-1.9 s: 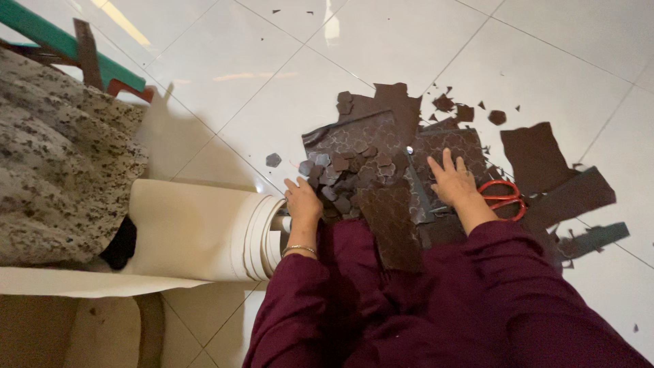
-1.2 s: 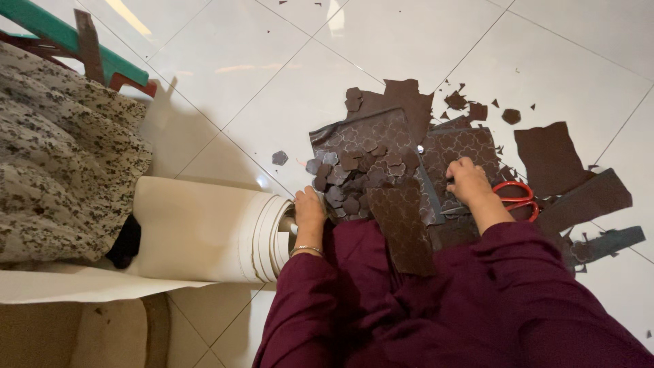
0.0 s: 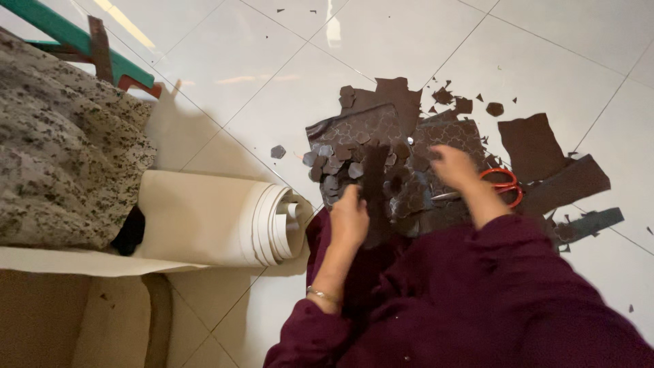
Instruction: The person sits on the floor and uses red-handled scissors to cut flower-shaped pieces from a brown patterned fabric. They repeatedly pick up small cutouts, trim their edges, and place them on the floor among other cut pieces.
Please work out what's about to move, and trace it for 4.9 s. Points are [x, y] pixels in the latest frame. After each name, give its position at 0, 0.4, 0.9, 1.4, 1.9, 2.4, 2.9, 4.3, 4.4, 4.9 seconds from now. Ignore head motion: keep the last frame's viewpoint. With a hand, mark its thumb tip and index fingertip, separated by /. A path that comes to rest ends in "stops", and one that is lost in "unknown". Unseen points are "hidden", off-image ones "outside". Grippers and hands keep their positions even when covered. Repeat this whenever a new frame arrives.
red-handled scissors: [486, 190] [484, 191] [498, 182] [539, 231] [597, 246] [581, 227] [457, 290] [467, 313] [467, 311] [471, 307]
brown flower-patterned fabric sheet: [380, 196] [389, 187] [394, 191] [428, 198] [477, 194] [410, 166] [411, 155] [409, 196] stops
left hand: [361, 201]/[358, 190] [370, 206]/[362, 175] [390, 218]/[377, 192] [415, 220]/[407, 199] [359, 235]/[381, 199] [369, 208]/[365, 178] [388, 216]/[380, 175] [420, 254]/[417, 221] [421, 254]/[418, 219] [426, 257]/[423, 225]
right hand: [425, 161]/[426, 140] [494, 213]/[494, 185] [488, 196]/[496, 181] [490, 257]/[487, 245] [521, 242]/[534, 224] [537, 235]/[528, 227] [451, 324]/[429, 280] [493, 347]/[442, 301] [499, 348]/[437, 300] [508, 347]/[448, 309]

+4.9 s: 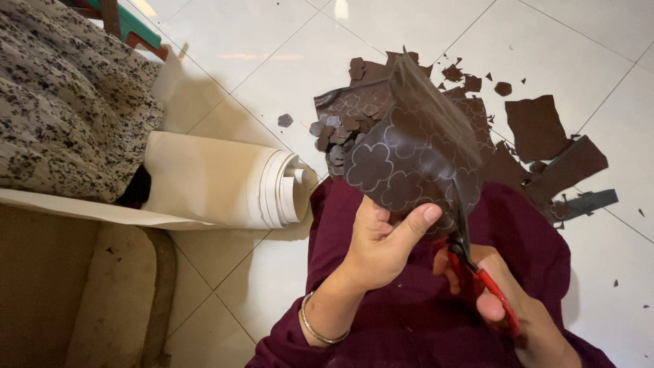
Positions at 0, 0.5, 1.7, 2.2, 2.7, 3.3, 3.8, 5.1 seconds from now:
red-handled scissors: [470, 266] [472, 263] [479, 265] [481, 265] [480, 267] [479, 266] [491, 271] [494, 284]
brown flower-patterned fabric sheet: [421, 153] [422, 156] [432, 163] [435, 163] [445, 172] [447, 173] [447, 176] [451, 187]
left hand: [432, 211]/[431, 181] [431, 213]/[429, 191] [436, 222]/[434, 191] [433, 221]/[431, 185] [441, 233]/[442, 198] [439, 231]/[442, 202] [439, 221]/[413, 134] [448, 230]/[407, 138]
right hand: [503, 300]/[445, 275] [471, 289]/[454, 276] [527, 303]/[451, 278] [493, 284]/[457, 282] [526, 294]/[461, 267] [519, 292]/[466, 273] [524, 289]/[453, 253] [513, 291]/[451, 253]

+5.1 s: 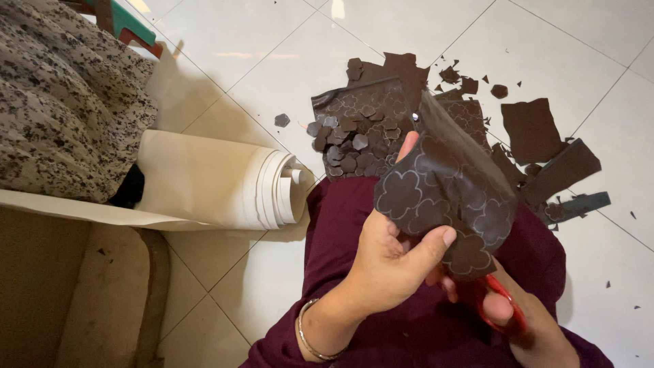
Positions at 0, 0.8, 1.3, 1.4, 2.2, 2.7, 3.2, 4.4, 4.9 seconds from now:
red-handled scissors: [490, 286] [495, 279] [483, 267] [490, 275] [492, 283] [490, 283] [491, 285] [482, 281] [475, 282]
brown flower-patterned fabric sheet: [450, 189] [460, 189] [457, 188] [456, 193] [476, 202] [474, 200] [473, 200] [471, 214] [465, 212]
left hand: [446, 233]/[406, 140] [451, 246]/[427, 148] [443, 228]/[425, 140] [443, 227]/[431, 145] [436, 239]/[446, 168] [441, 237]/[439, 158] [439, 238]/[444, 167] [453, 244]/[449, 158] [446, 243]/[450, 160]
right hand: [510, 294]/[448, 255] [506, 268]/[473, 234] [499, 265]/[460, 225] [507, 268]/[466, 228] [524, 284]/[480, 246] [530, 291]/[483, 256] [511, 290]/[467, 257] [509, 285]/[479, 278] [488, 280]/[463, 273]

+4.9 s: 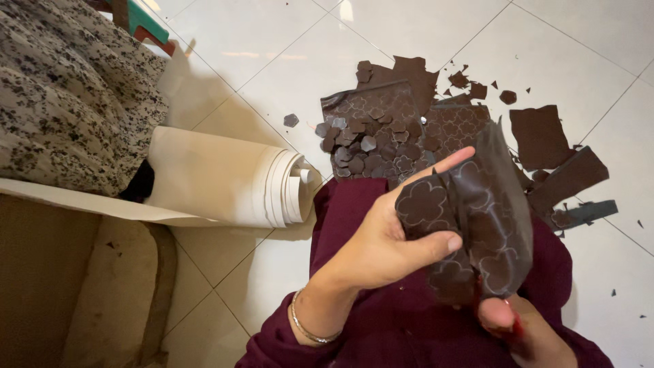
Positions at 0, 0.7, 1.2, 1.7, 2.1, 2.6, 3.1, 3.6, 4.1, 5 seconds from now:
red-handled scissors: [480, 286] [478, 279] [479, 280] [478, 278] [475, 275] [474, 274] [472, 269] [470, 269] [470, 268] [462, 255]
brown flower-patterned fabric sheet: [476, 215] [474, 211] [470, 212] [470, 211] [470, 209] [467, 208] [464, 207] [463, 207] [467, 208] [468, 203]
left hand: [457, 245]/[463, 163] [448, 224]/[458, 160] [449, 223]/[458, 156] [443, 224]/[455, 160] [441, 222]/[453, 159] [440, 223]/[450, 157] [437, 221]/[448, 155] [436, 222]/[447, 156] [435, 225]/[448, 158] [435, 220]/[454, 147]
right hand: [494, 285]/[468, 277] [486, 282]/[462, 272] [484, 279]/[469, 266] [495, 290]/[468, 278] [489, 276]/[461, 264] [481, 278]/[457, 270] [468, 273]/[452, 270] [468, 283]/[452, 280] [478, 287]/[466, 291] [449, 267]/[449, 282]

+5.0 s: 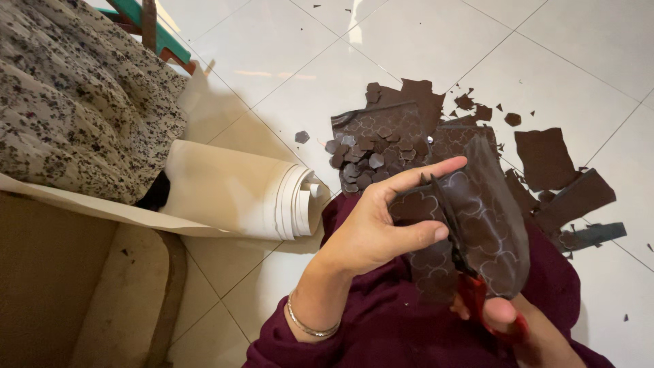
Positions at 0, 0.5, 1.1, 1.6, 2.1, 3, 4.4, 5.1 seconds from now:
red-handled scissors: [468, 274] [468, 268] [499, 239] [572, 202] [575, 190] [530, 197] [469, 258] [494, 209]
brown flower-patterned fabric sheet: [473, 220] [477, 219] [484, 192] stops
narrow brown flower-patterned fabric strip: hidden hidden [437, 205] [463, 201] [469, 214] [436, 197] [466, 181] [394, 170]
left hand: [441, 236]/[459, 166] [446, 235]/[467, 165] [427, 177]/[437, 153] [417, 187]/[434, 168] [454, 236]/[460, 215] [435, 196]/[434, 189] [434, 209]/[422, 171] [426, 198]/[414, 180]
right hand: [456, 286]/[456, 301] [456, 283]/[450, 297] [474, 261]/[459, 256] [511, 221]/[513, 228] [509, 214]/[508, 210] [481, 220]/[484, 214] [487, 292]/[432, 252] [456, 236]/[450, 217]

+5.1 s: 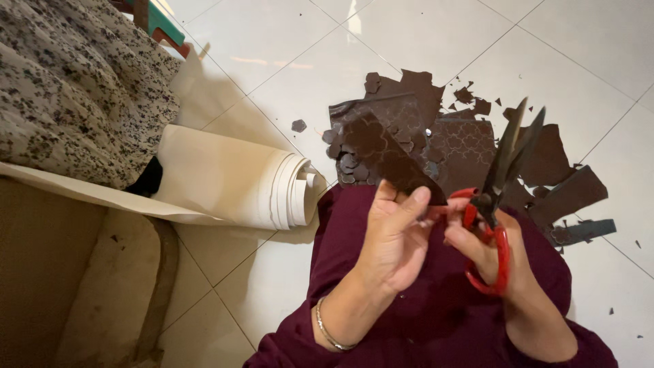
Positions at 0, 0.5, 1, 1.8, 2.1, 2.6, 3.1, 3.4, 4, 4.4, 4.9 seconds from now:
red-handled scissors: [490, 202] [560, 172] [527, 205] [468, 271] [471, 266] [476, 267] stops
narrow brown flower-patterned fabric strip: [393, 160] [433, 187] [425, 178] [453, 175] [462, 189] [472, 192] [466, 198] [470, 196] [477, 190] [477, 186] [481, 185]
left hand: [425, 189]/[413, 171] [403, 187]/[414, 163] [402, 191]/[414, 154] [437, 203]/[435, 160] [450, 214]/[429, 152] [456, 222]/[432, 157] [460, 226]/[432, 155] [457, 227]/[430, 157] [454, 218]/[428, 151] [451, 215]/[423, 147] [452, 214]/[422, 145]
right hand: [452, 228]/[446, 209] [501, 194]/[501, 188] [500, 226]/[476, 207] [477, 300]/[432, 266] [481, 295]/[436, 267] [502, 300]/[437, 272] [503, 289]/[457, 263] [510, 300]/[462, 259] [490, 290]/[432, 243] [496, 303]/[442, 246] [514, 301]/[440, 255]

